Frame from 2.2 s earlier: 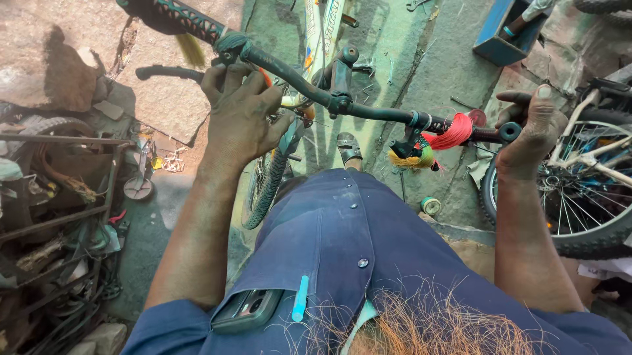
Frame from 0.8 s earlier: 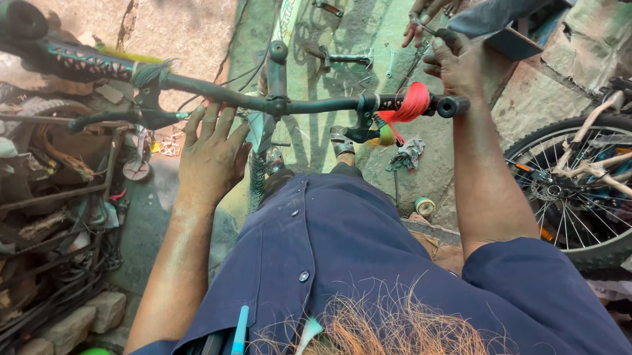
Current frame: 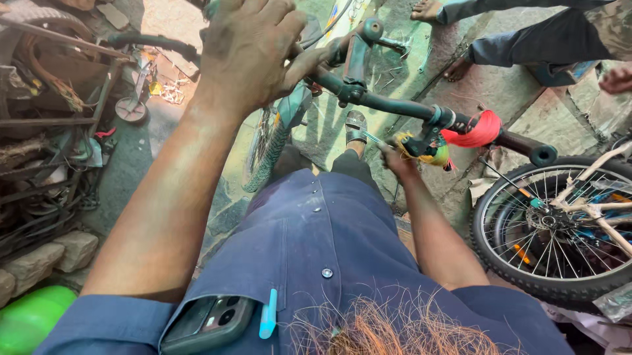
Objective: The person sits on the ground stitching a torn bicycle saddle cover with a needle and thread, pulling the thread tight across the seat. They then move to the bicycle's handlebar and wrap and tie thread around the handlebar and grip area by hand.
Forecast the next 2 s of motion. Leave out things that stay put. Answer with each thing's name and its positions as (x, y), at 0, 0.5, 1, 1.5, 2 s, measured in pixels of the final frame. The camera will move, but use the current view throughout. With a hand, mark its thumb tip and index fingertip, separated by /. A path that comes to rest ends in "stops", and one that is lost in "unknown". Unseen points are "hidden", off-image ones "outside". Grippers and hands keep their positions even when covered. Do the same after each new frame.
small metal wrench: (374, 140) (329, 107) hidden hidden hidden
left hand: (317, 54)/(296, 35) (328, 40)/(291, 29) (325, 43)/(291, 25) (322, 44)/(297, 10) (329, 40)/(298, 14)
right hand: (382, 141)/(382, 142) (339, 111)/(345, 108) (339, 113)/(346, 104) (332, 111)/(332, 108) (318, 85)/(316, 78)

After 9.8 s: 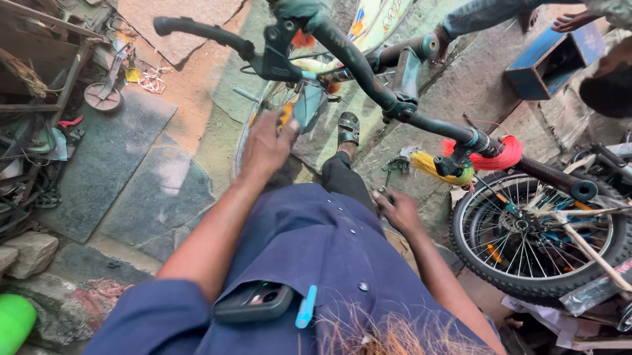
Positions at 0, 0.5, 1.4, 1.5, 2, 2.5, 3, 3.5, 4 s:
small metal wrench: (384, 194) (402, 209) (393, 204) (391, 203) (386, 200) (352, 164) (290, 130) (313, 156) (465, 205)
thin black brake cable: hidden (234, 66) (244, 64) (265, 81) (335, 178) (293, 97) (267, 117) (234, 123) (216, 118)
left hand: (293, 124)/(281, 111) (252, 69)/(244, 64) (247, 77)/(257, 80) (274, 100)/(281, 102) (308, 140)/(307, 139) (281, 110)/(277, 102) (273, 125)/(254, 106) (172, 141)/(193, 140) (173, 128)/(194, 123)
right hand: (375, 194)/(381, 206) (403, 215)/(405, 213) (297, 106)/(303, 94) (302, 134)/(321, 127) (376, 204)/(383, 206) (343, 168)/(348, 171) (280, 140)/(279, 138) (298, 164)/(303, 162) (446, 227)/(445, 217)

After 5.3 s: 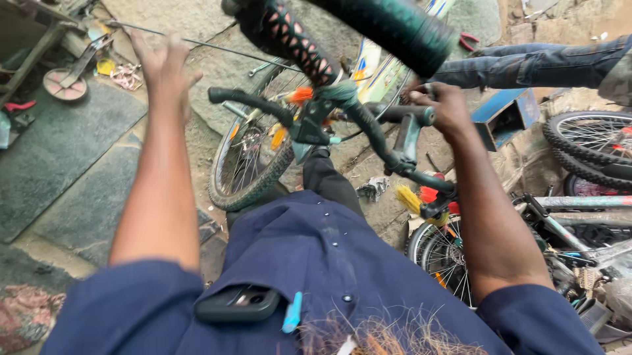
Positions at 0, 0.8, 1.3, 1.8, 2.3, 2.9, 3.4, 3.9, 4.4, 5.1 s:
yellow and white bicycle with tasseled handlebar: (400, 166) (389, 155) (383, 148) (366, 126) (327, 90) (374, 117) (385, 143) (366, 134) stops
small metal wrench: (427, 90) (433, 176) (363, 231) (353, 234) (357, 246) hidden hidden hidden hidden hidden
thin black brake cable: (227, 50) (260, 90) (262, 90) (264, 90) (266, 90) (266, 90) (270, 89) (268, 93) (273, 92) (267, 91)
left hand: (175, 43)/(139, 34) (256, 109)/(251, 102) (332, 112)/(346, 101) (245, 58)/outside outside (255, 31)/outside (278, 89)/outside (307, 106)/(315, 90) (308, 96)/(312, 92) (301, 98)/(312, 88)
right hand: (413, 97)/(413, 96) (420, 176)/(431, 161) (355, 235)/(365, 222) (344, 237)/(350, 227) (351, 251)/(352, 238) (339, 108)/(332, 80) (344, 137)/(351, 122) (320, 116)/(326, 113) (321, 114)/(325, 107) (318, 116)/(323, 107)

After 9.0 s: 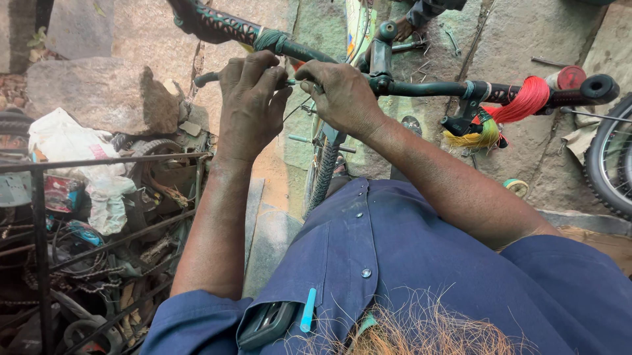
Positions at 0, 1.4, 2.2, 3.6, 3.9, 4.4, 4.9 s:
yellow and white bicycle with tasseled handlebar: (381, 84) (383, 86) (391, 77) stops
thin black brake cable: (297, 108) (298, 106) (284, 109) (301, 100) stops
left hand: (288, 93)/(283, 79) (294, 89)/(299, 77) (249, 55)/(247, 53) (271, 60)/(261, 50) (272, 57)/(266, 52) stops
right hand: (301, 85)/(301, 75) (305, 94)/(304, 95) (307, 79)/(311, 79) (310, 84)/(316, 80) (316, 82)/(316, 75) (326, 87)/(330, 96) (320, 72)/(320, 69)

